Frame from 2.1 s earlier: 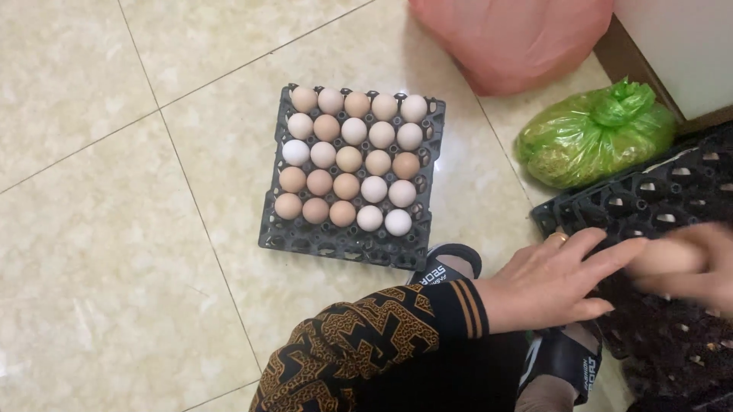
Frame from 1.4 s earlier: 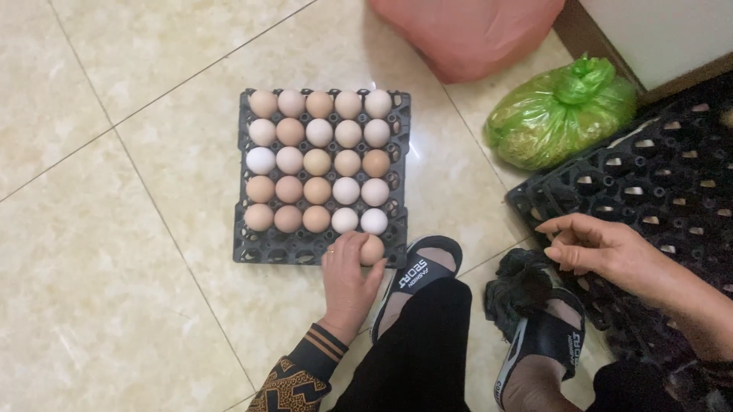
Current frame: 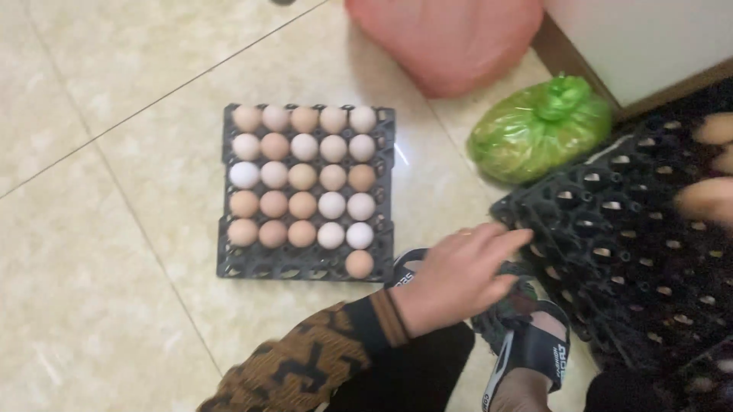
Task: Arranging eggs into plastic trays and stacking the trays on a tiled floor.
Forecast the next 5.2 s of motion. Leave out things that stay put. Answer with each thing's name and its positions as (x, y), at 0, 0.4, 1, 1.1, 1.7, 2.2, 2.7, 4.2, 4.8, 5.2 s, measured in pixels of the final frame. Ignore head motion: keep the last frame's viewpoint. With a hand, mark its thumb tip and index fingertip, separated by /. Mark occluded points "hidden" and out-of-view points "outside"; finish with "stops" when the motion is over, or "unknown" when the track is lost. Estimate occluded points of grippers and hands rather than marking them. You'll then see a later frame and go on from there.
light tan egg: hidden hidden outside outside outside (633, 170) (390, 267) (309, 256) stops
light tan egg: (725, 160) (725, 160) (725, 160) (725, 160) (725, 160) (725, 160) hidden hidden (360, 267) (270, 268)
left hand: (510, 274)/(525, 229) (467, 292)/(475, 256) (341, 272)/(324, 249) (342, 273)/(323, 246) (384, 272)/(377, 241) (454, 245)/(458, 206) (408, 283)/(399, 246) (426, 264)/(427, 225) (364, 285)/(349, 259) (280, 276)/(255, 260)

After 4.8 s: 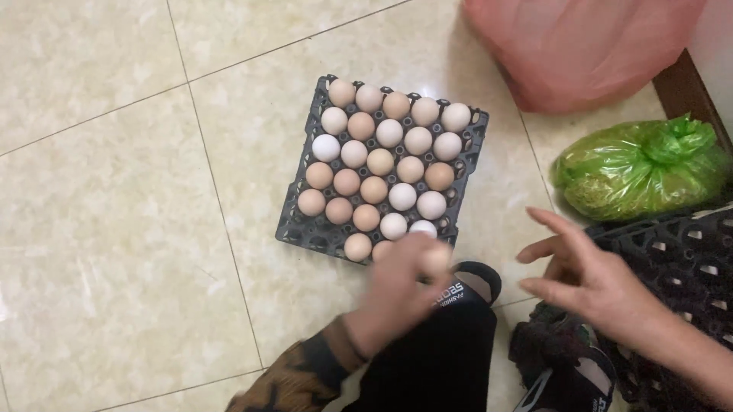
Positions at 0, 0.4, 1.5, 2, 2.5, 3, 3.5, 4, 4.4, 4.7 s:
light tan egg: (434, 260) (331, 239) (348, 225) stops
tan egg: hidden hidden hidden (557, 264) (308, 232) (326, 214) stops
black plastic egg tray: (681, 275) (681, 275) (681, 275) (681, 275) (681, 275) (681, 275) (681, 275) outside outside outside
left hand: (447, 278)/(438, 249) (345, 249)/(326, 228) (523, 248)/(534, 217) (544, 297)/(555, 253) (317, 243)/(294, 220) (364, 262)/(351, 234) (554, 260)/(572, 234) (652, 226)/(613, 202) (678, 247)/(662, 218) (548, 298)/(536, 248)
right hand: (528, 286)/(533, 205) (579, 267)/(572, 221) unknown

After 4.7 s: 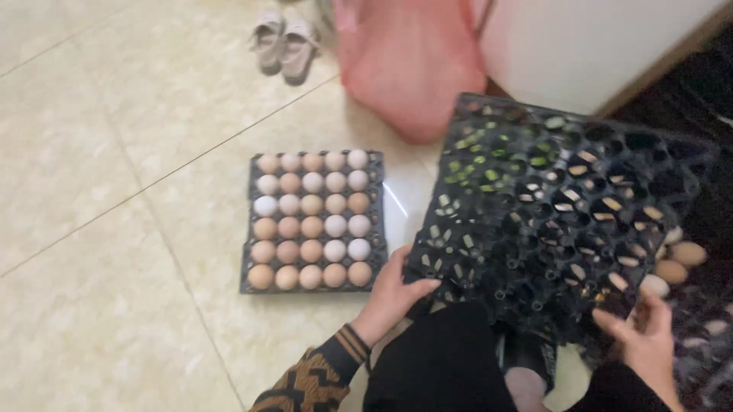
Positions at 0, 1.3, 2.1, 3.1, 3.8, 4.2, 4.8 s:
black plastic egg tray: (555, 217) (290, 218) (310, 238) stops
pinkish brown egg: hidden hidden (594, 332) (594, 332) (594, 332) (635, 346) (653, 348)
left hand: (432, 286)/(418, 250) (268, 240)/(246, 214) (322, 281)/(300, 243) outside (370, 404)/(378, 372) (537, 333)/(550, 304) (554, 371)/(578, 331)
right hand: (602, 323)/(633, 291) (335, 223)/(362, 181) (566, 233)/(566, 191) outside/(546, 356) (647, 280)/(646, 258) (642, 351)/(646, 340) (638, 358)/(676, 347)

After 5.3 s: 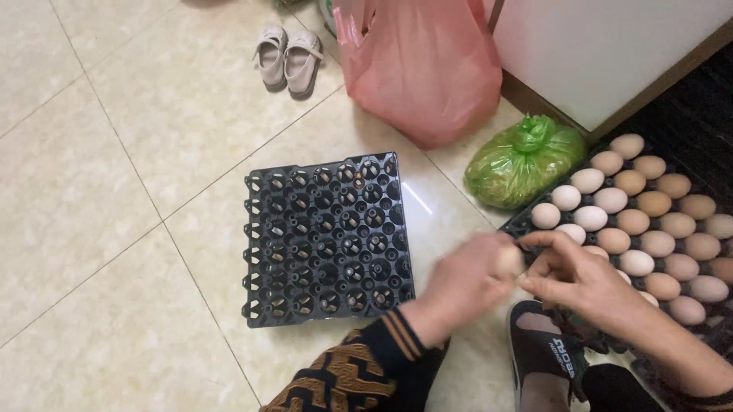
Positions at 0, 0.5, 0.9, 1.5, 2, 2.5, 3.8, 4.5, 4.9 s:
pinkish brown egg: (507, 260) (381, 161) (399, 168) stops
pinkish egg: (687, 310) (687, 310) (693, 274) (706, 292) (563, 286) (398, 191) stops
pale cream egg: (708, 288) (708, 288) (708, 288) (708, 288) (708, 288) (708, 288) (729, 247) (413, 217) (413, 219)
left hand: (506, 279)/(504, 242) (387, 170)/(375, 151) (448, 229)/(442, 197) (538, 303)/(551, 276) (542, 310)/(560, 266) (402, 205)/(385, 181) (519, 278)/(534, 248) (423, 224)/(414, 203) (420, 227)/(408, 202)
right hand: (527, 284)/(520, 246) (570, 274)/(557, 251) (683, 293)/(703, 272) (690, 309)/(720, 292) (543, 310)/(540, 288) (601, 274)/(591, 251) (714, 249)/outside (525, 249)/(535, 197) (621, 264)/(644, 235)

